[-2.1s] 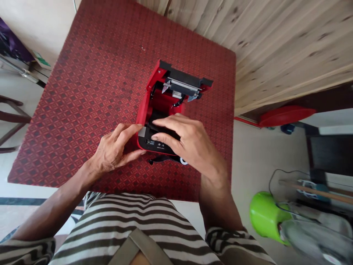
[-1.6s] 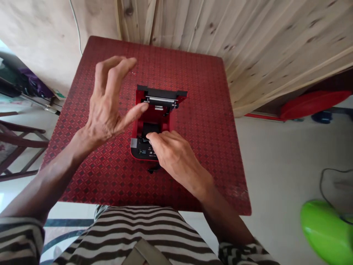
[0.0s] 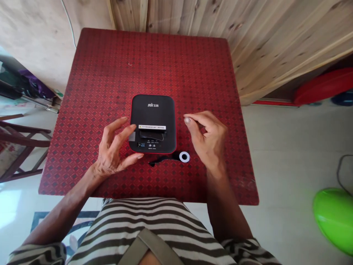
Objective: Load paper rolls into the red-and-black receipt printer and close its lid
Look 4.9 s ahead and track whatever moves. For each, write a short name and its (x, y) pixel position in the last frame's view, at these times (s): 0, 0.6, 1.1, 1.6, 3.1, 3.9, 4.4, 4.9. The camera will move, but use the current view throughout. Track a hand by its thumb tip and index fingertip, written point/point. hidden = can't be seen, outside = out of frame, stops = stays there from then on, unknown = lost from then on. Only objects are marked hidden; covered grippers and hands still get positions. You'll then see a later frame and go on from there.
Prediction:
red-and-black receipt printer: (153, 124) (154, 124) (154, 124) (155, 124) (155, 125) (155, 112) stops
black paper roll with white core: hidden hidden hidden hidden (152, 130) (153, 120) (152, 123) (191, 126)
left hand: (143, 157)/(137, 127) (139, 152)/(132, 132) (140, 152)/(132, 134) (138, 154)/(137, 136) (140, 154)/(136, 136) (138, 154)/(133, 134) stops
right hand: (186, 119)/(180, 119) (172, 124)/(170, 131) stops

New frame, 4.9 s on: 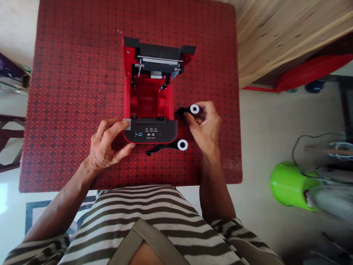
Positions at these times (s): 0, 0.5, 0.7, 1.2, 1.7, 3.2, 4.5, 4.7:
black paper roll with white core: (179, 145) (179, 145) (179, 145) (200, 139) (165, 126) (145, 108) (147, 105) (142, 108)
right hand: (185, 113)/(192, 108) (190, 138)/(192, 127) (176, 155)/(176, 134) (190, 150)/(191, 130) (163, 139)/(157, 105) (143, 111)/(139, 112) (140, 108)/(142, 109) (138, 107)/(137, 107)

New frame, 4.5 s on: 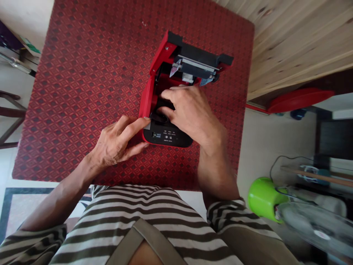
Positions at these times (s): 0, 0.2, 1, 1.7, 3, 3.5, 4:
black paper roll with white core: (164, 105) (162, 107) (172, 110) (177, 109) (177, 107) (183, 104) (181, 102)
left hand: (147, 144)/(149, 120) (147, 144)/(148, 120) (145, 143)/(144, 107) (155, 71)/(153, 66) (168, 107)/(158, 104) (179, 115)/(175, 107) unknown
right hand: (156, 106)/(158, 109) (159, 105)/(157, 106) (172, 130)/(165, 132) (177, 131)/(169, 131) (185, 136)/(174, 134) (183, 134)/(174, 130) (182, 132)/(173, 130)

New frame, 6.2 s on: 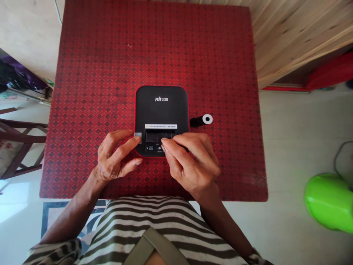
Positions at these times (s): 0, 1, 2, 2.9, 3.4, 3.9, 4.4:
black paper roll with white core: (203, 120) (203, 120) (203, 120) (203, 120) (203, 120) (201, 119) (206, 160)
black paper roll with white core: hidden (159, 119) (154, 114) (232, 78) (209, 88) stops
left hand: (141, 159)/(141, 138) (139, 162)/(138, 138) (140, 167)/(139, 138) (141, 158)/(138, 136) (140, 156)/(138, 135) (141, 157)/(139, 136) (141, 158)/(140, 137)
right hand: (167, 146)/(160, 143) (166, 144)/(160, 141) (161, 115)/(156, 117) (222, 84)/(234, 78) (204, 95)/(215, 85) (193, 128)/(199, 117) (191, 162)/(181, 142)

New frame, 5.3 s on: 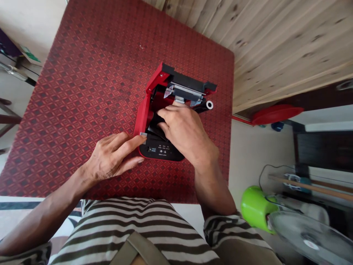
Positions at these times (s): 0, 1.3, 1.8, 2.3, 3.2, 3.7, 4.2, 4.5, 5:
red-and-black receipt printer: (168, 114) (168, 114) (168, 114) (168, 114) (170, 113) (181, 124) (172, 124) stops
black paper roll with white core: (159, 121) (161, 125) (161, 124) (167, 123) (167, 124) (167, 135) hidden hidden hidden
left hand: (142, 158)/(144, 140) (142, 157)/(143, 138) (142, 156)/(144, 137) (109, 90)/(120, 85) (143, 32)/(159, 55) (175, 130)/(177, 110) (159, 160)/(167, 134) (160, 160)/(166, 136) (152, 161)/(158, 135)
right hand: (164, 119)/(158, 124) (156, 138)/(156, 138) (163, 133)/(157, 134) (169, 145)/(162, 144) (171, 147)/(163, 146) (172, 148)/(165, 146) (172, 148)/(165, 145) (172, 149)/(165, 145) (196, 149)/(204, 141)

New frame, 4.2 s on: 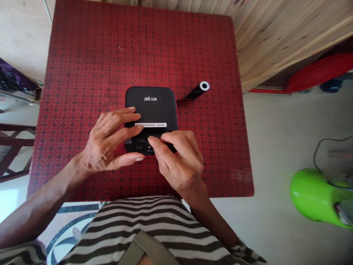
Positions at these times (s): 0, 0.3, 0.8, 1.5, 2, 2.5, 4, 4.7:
left hand: (143, 158)/(146, 131) (145, 158)/(146, 133) (135, 160)/(134, 134) (134, 157)/(129, 137) (134, 157)/(129, 137) (135, 158)/(127, 137) (133, 161)/(129, 139) (132, 156)/(128, 136)
right hand: (157, 144)/(146, 142) (158, 145)/(146, 142) (180, 140)/(184, 131) (184, 145)/(169, 132) (184, 141)/(168, 133) (183, 140)/(168, 134) (145, 121)/(138, 116) (146, 117)/(141, 114)

